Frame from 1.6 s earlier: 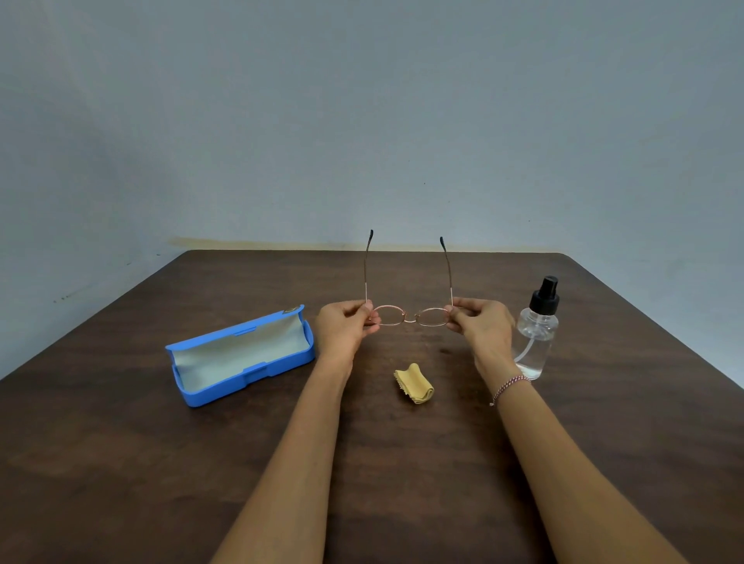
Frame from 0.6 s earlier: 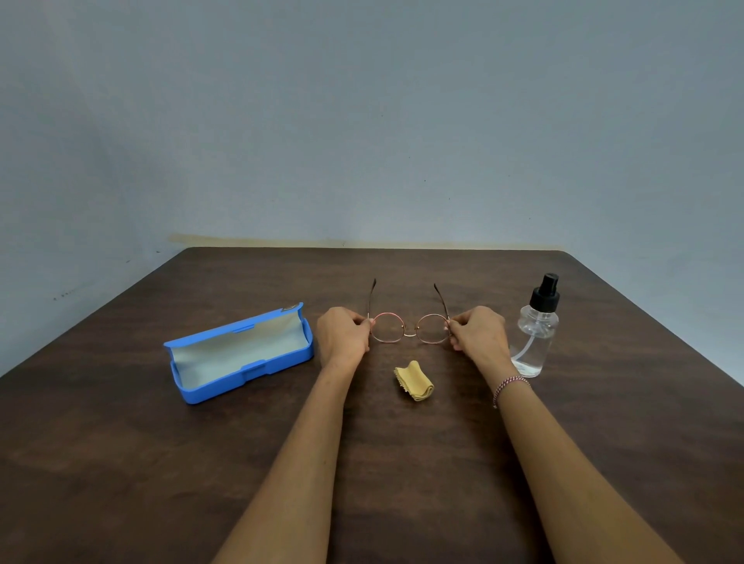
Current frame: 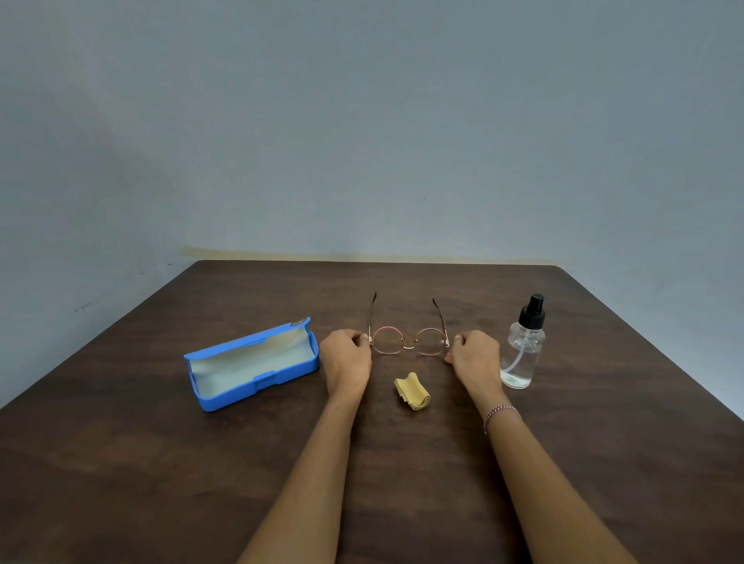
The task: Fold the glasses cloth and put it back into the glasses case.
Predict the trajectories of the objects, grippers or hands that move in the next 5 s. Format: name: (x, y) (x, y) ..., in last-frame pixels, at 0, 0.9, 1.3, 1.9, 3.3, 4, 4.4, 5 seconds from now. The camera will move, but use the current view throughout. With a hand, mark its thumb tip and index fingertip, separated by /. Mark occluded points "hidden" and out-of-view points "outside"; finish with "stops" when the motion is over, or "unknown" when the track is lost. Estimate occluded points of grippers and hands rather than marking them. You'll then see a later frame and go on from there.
yellow glasses cloth: (412, 392) (411, 378) (403, 365) (390, 355) (344, 362) (264, 357) (262, 350) (272, 354)
left hand: (360, 333)/(360, 333) (402, 385)/(408, 384) (400, 373)/(397, 367) (375, 349)/(377, 353) (304, 349)/(313, 353) (219, 362)/(199, 351) (222, 357)/(195, 347) (214, 349)/(193, 333)
right hand: (459, 335)/(449, 351) (415, 383)/(426, 387) (414, 372)/(407, 373) (395, 359)/(389, 366) (360, 349)/(349, 358) (298, 340)/(307, 334) (292, 337)/(306, 326) (308, 345)/(315, 336)

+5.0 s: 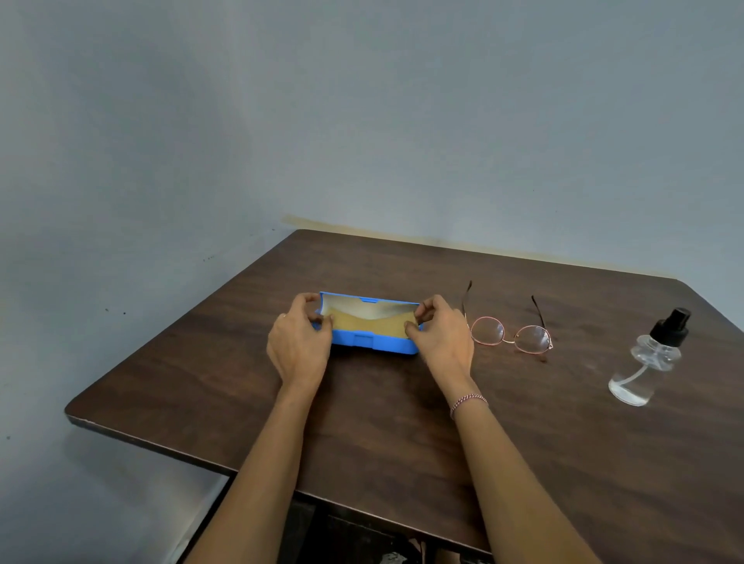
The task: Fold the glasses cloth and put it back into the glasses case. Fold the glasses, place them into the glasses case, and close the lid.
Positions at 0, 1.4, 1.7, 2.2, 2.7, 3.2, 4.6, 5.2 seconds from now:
yellow glasses cloth: (370, 324) (369, 336) (369, 338) (372, 339) (375, 341) (376, 340) (369, 341) (369, 341)
left hand: (328, 312)/(311, 294) (326, 329)/(320, 317) (326, 334)/(317, 318) (327, 340)/(314, 319) (336, 328)/(319, 320) (328, 339)/(318, 318) (468, 306)/(465, 302) (475, 317)/(465, 311)
right hand: (410, 323)/(418, 314) (407, 335)/(421, 324) (405, 341)/(427, 326) (412, 337)/(426, 330) (409, 336)/(432, 331) (419, 337)/(432, 332) (542, 292)/(539, 304) (560, 333)/(553, 336)

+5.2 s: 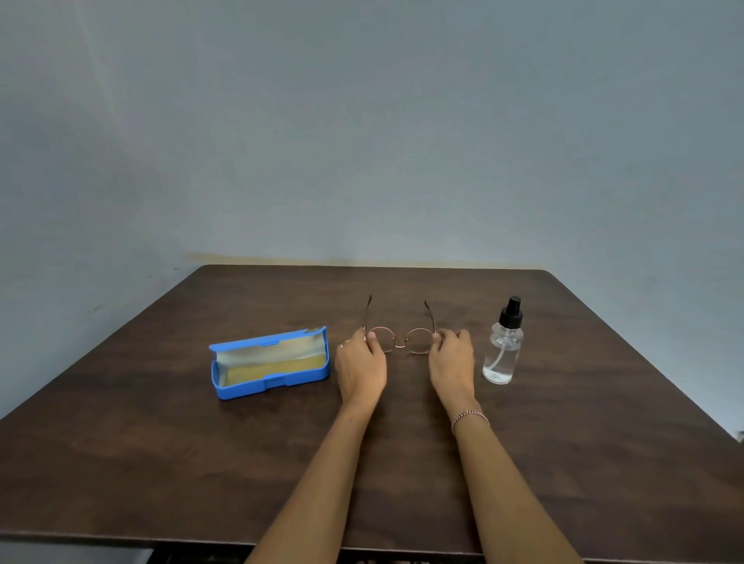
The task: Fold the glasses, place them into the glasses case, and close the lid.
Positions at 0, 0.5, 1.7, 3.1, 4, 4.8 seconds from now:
rose-gold wire-frame glasses: (401, 341) (401, 330) (394, 317) (387, 309) (317, 354) (273, 364)
left hand: (366, 330)/(361, 325) (360, 325)/(361, 321) (374, 313)/(354, 307) (362, 312)/(343, 307) (285, 386)/(273, 370) (240, 394)/(222, 362)
right hand: (441, 332)/(439, 335) (441, 321)/(428, 330) (431, 318)/(433, 308) (436, 304)/(435, 315) (369, 323)/(369, 335) (327, 340)/(329, 351)

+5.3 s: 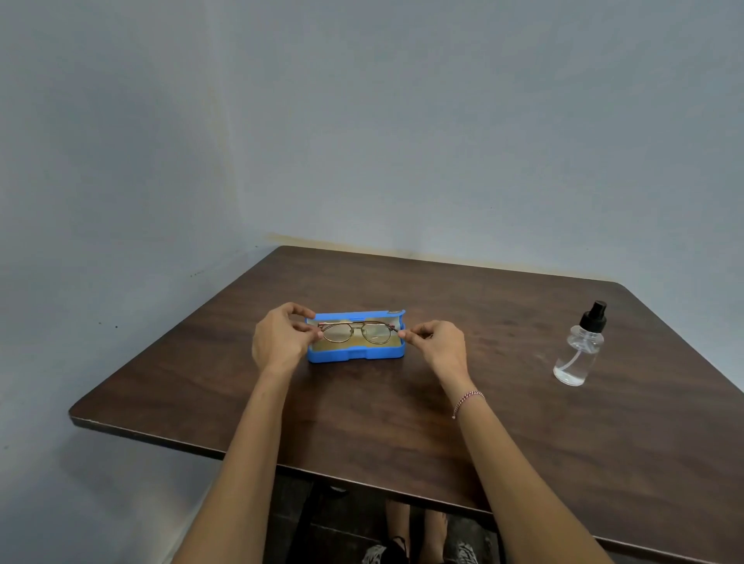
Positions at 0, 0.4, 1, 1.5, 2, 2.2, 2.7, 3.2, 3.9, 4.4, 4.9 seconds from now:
blue glasses case: (356, 337) (356, 337) (356, 337) (359, 335) (362, 344) (363, 343) (364, 342) (364, 343) (433, 339) stops
left hand: (325, 329)/(312, 317) (320, 336)/(304, 322) (324, 342)/(317, 331) (341, 320)/(326, 291) (338, 324)/(335, 314) (342, 331)/(342, 319) (348, 341)/(342, 326) (347, 344)/(340, 327) (415, 338)/(407, 321) (461, 303)/(446, 276) (583, 352)/(560, 321)
right hand: (398, 328)/(405, 332) (399, 328)/(403, 328) (400, 329)/(402, 329) (374, 329)/(382, 292) (384, 323)/(384, 312) (384, 329)/(385, 316) (384, 338)/(406, 313) (384, 344)/(417, 315) (456, 336)/(484, 319) (508, 302)/(518, 276) (597, 349)/(624, 316)

